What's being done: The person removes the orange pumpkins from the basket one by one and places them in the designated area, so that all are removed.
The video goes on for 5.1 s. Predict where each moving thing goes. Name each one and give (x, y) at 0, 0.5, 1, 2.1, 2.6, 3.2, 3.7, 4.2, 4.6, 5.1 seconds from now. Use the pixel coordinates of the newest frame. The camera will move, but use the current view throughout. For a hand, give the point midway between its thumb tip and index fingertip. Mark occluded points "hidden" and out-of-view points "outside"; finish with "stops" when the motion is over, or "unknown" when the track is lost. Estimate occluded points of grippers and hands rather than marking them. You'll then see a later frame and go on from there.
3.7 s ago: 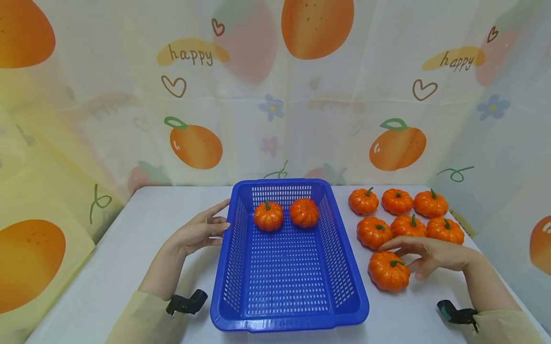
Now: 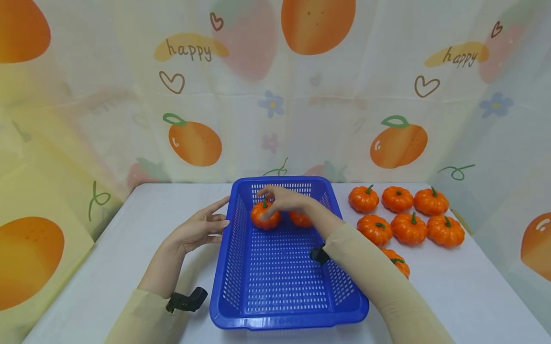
small orange pumpkin: (265, 216) (262, 219) (262, 221) (261, 194) (278, 168) (327, 156) (378, 165) (414, 197) (427, 223) (431, 254)
right hand: (254, 206) (254, 217) (253, 221) (255, 192) (273, 167) (321, 153) (374, 161) (410, 195) (423, 219) (425, 247)

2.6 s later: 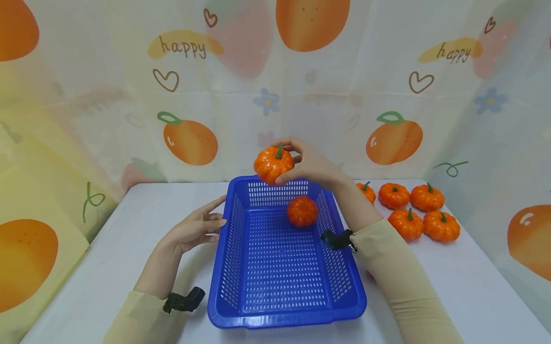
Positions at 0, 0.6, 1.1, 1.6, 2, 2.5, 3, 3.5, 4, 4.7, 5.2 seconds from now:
small orange pumpkin: (274, 165) (322, 152) (374, 161) (410, 193) (424, 219) (428, 249) (425, 261) stops
right hand: (269, 164) (317, 150) (370, 158) (406, 191) (419, 214) (421, 243) (419, 255) (419, 252) (423, 248) (412, 218) (376, 192)

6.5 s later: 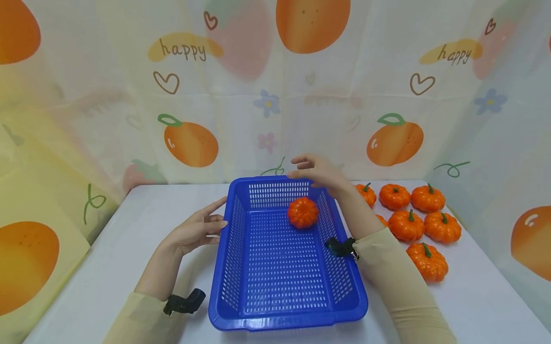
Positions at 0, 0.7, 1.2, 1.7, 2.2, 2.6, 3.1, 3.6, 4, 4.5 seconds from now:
small orange pumpkin: (303, 213) (303, 213) (299, 216) (296, 219) (284, 204) (282, 177) (294, 163) (323, 146) (354, 150) (393, 166)
right hand: (286, 169) (280, 199) (286, 213) (287, 214) (278, 199) (280, 174) (296, 161) (326, 142) (351, 143) (392, 161)

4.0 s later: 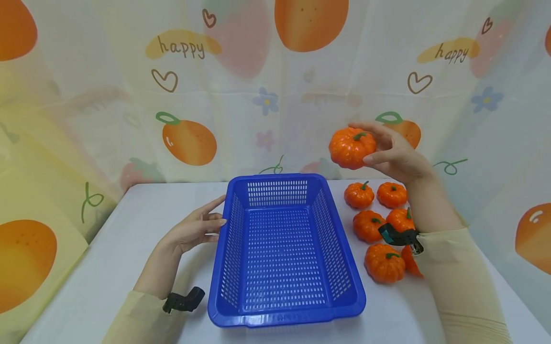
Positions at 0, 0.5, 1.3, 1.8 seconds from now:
small orange pumpkin: (352, 148) (391, 164) (450, 199) (464, 235)
right hand: (349, 141) (390, 159) (448, 196) (463, 231)

